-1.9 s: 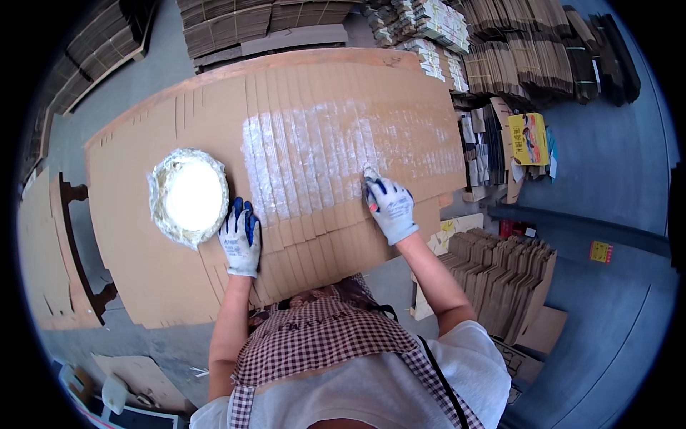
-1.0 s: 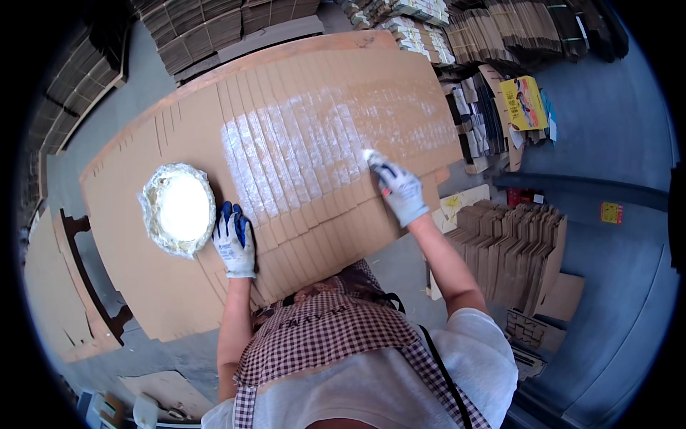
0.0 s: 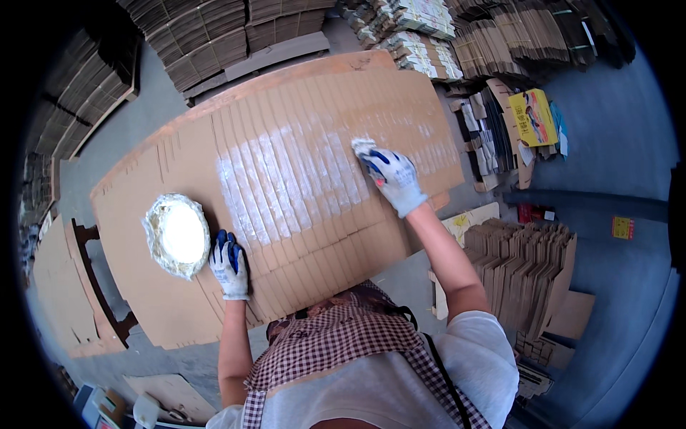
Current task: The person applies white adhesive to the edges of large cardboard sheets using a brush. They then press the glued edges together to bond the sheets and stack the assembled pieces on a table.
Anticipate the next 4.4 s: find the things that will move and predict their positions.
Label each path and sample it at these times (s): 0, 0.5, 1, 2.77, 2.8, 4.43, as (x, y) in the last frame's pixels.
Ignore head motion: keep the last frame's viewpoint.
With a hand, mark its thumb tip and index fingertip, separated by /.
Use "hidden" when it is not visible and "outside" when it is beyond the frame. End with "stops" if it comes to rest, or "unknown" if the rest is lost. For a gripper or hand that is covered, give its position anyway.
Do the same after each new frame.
glue brush: (367, 152) (355, 111) (365, 115) (216, 146) (215, 147) (290, 202)
left hand: (238, 250)/(231, 236) (240, 251)/(231, 238) (241, 249)/(232, 235) (244, 248)/(233, 233) (243, 248)/(233, 233) (273, 240)/(259, 226)
right hand: (376, 169)/(367, 158) (353, 109)/(366, 102) (369, 114)/(374, 108) (213, 147)/(219, 134) (212, 148)/(217, 135) (289, 205)/(292, 189)

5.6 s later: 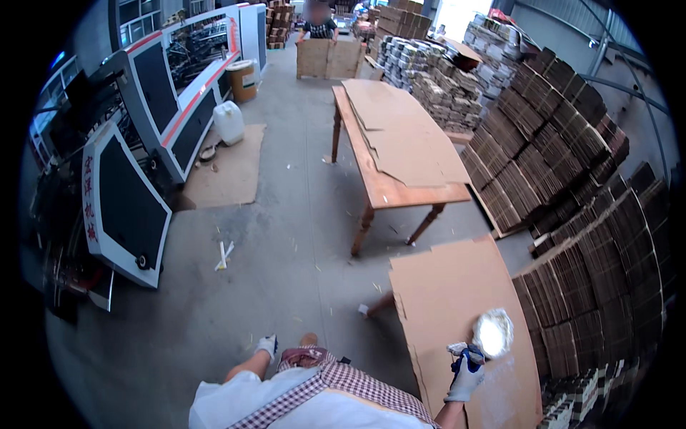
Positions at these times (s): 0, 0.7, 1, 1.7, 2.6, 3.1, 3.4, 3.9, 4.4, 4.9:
glue brush: (464, 352) (386, 193) (375, 157) (376, 143) (366, 143) (368, 147) (368, 149) (357, 138) (358, 138) (361, 145)
left hand: (273, 332)/(276, 340) (243, 281)/(246, 287) (248, 254)/(250, 260) (257, 195)/(259, 199) (252, 205)/(254, 209) (254, 202)/(254, 207) (258, 208)/(259, 214) (254, 212)/(253, 221) (253, 211)/(251, 220) (259, 206)/(258, 215)
right hand: (465, 353)/(471, 347) (386, 197)/(390, 190) (376, 160)/(379, 154) (376, 143)/(381, 140) (365, 145)/(371, 140) (368, 146)/(374, 145) (367, 147)/(374, 147) (358, 135)/(363, 134) (358, 136)/(364, 136) (361, 142)/(369, 141)

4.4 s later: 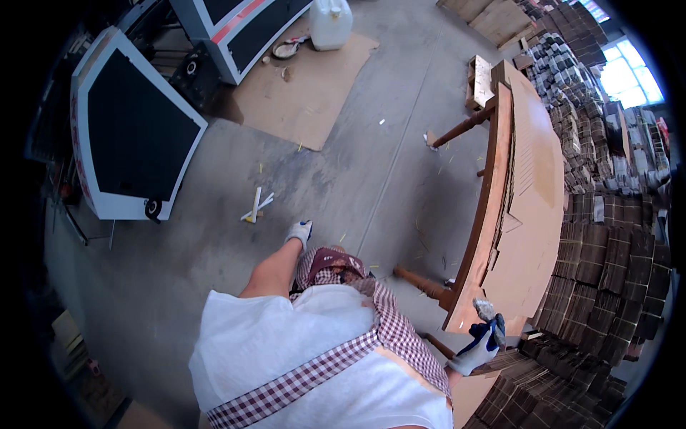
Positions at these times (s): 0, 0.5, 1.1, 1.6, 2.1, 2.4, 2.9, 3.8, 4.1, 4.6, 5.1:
glue brush: (491, 319) (486, 329) (489, 310) (499, 229) (454, 74) (454, 63) (446, 24) (429, 21) (436, 15) (429, 4) (403, 1)
white plastic jug: (330, 23) (330, 23) (330, 23) (330, 23) (330, 23) (330, 23) (330, 23) (330, 11) outside outside outside
left hand: (310, 221)/(304, 226) (321, 211)/(315, 216) (331, 192)/(325, 196) (330, 151)/(315, 153) (304, 195)/(304, 208) (309, 99)/(313, 108) (333, 15)/(333, 21) (331, 8)/(330, 11) outside outside outside
right hand: (493, 324)/(499, 318) (488, 333)/(496, 329) (489, 314)/(498, 310) (501, 232)/(504, 226) (458, 75)/(455, 73) (456, 63)/(455, 63) (444, 23)/(444, 25) (428, 20)/(429, 23) (433, 14)/(434, 16) (426, 4)/(427, 6) (402, 1)/(404, 3)

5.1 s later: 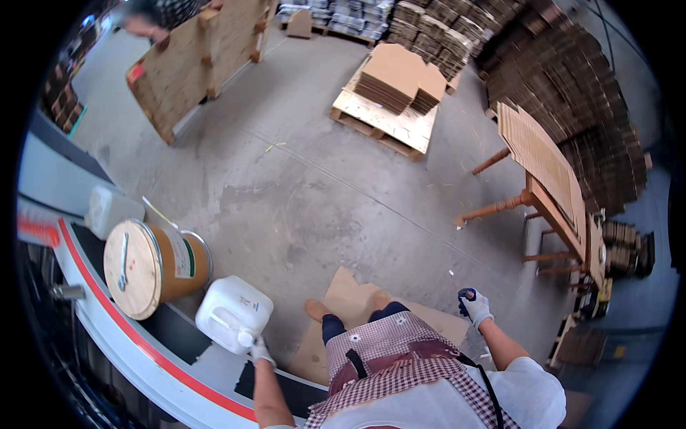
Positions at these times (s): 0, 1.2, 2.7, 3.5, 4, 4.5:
glue brush: (467, 295) (515, 279) (431, 140) (439, 148) (480, 159) (506, 153)
wooden pallet loaded with cardboard sheets: (390, 97) (390, 97) (401, 114) (402, 108) (405, 104) (407, 98)
left hand: (253, 335)/(253, 335) (359, 264)/(361, 271) (395, 135)/(394, 135) (392, 141)/(390, 142) (396, 139)/(393, 143) (399, 133)/(397, 137)
right hand: (460, 293)/(460, 290) (513, 276)/(512, 275) (425, 141)/(430, 138) (436, 151)/(437, 148) (478, 160)/(478, 158) (504, 155)/(503, 153)

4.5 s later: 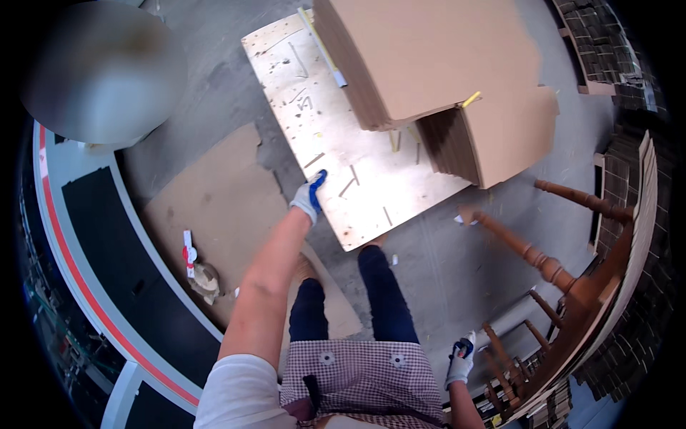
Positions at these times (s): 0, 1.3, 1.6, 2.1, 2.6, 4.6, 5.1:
glue brush: (465, 346) (498, 315) (506, 310) (477, 259) hidden hidden (526, 167)
wooden pallet loaded with cardboard sheets: (402, 102) (403, 116) (398, 117) (395, 122) (363, 129) (403, 103) (409, 72)
left hand: (324, 173)/(328, 170) (288, 185)/(284, 182) (289, 190)/(285, 187) (302, 187)/(301, 184) (294, 172)/(295, 167) (430, 192)/(420, 182) (450, 166)/(445, 156)
right hand: (458, 346)/(464, 339) (488, 322)/(492, 317) (499, 316)/(504, 310) (473, 253)/(476, 251) (439, 211)/(429, 203) (507, 193)/(501, 188) (529, 160)/(520, 154)

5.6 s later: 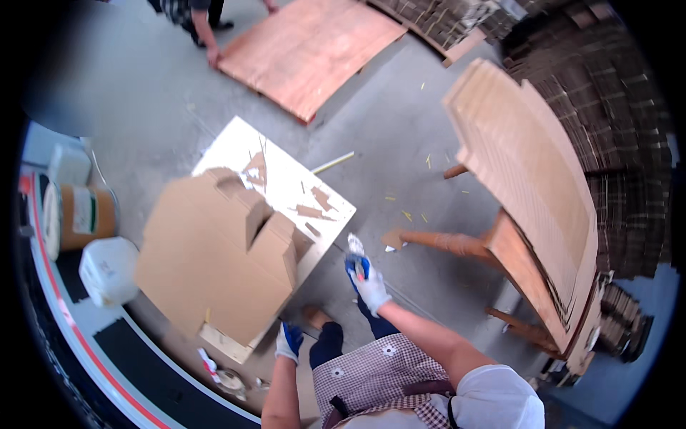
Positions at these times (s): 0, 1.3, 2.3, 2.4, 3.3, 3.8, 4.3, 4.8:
glue brush: (357, 255) (548, 373) (558, 129) (552, 120) (513, 95) (577, 250) (535, 394) (546, 411)
left hand: (284, 321)/(294, 323) (397, 294)/(390, 291) (449, 156)/(441, 151) (455, 153)/(446, 150) (468, 163)/(459, 149) (385, 174)/(392, 181) (394, 274)/(386, 276) (460, 316)/(453, 312)
right hand: (352, 272)/(358, 259) (547, 379)/(550, 367) (566, 136)/(559, 129) (559, 126)/(553, 121) (522, 97)/(512, 95) (584, 254)/(578, 248) (538, 395)/(534, 396) (544, 417)/(545, 415)

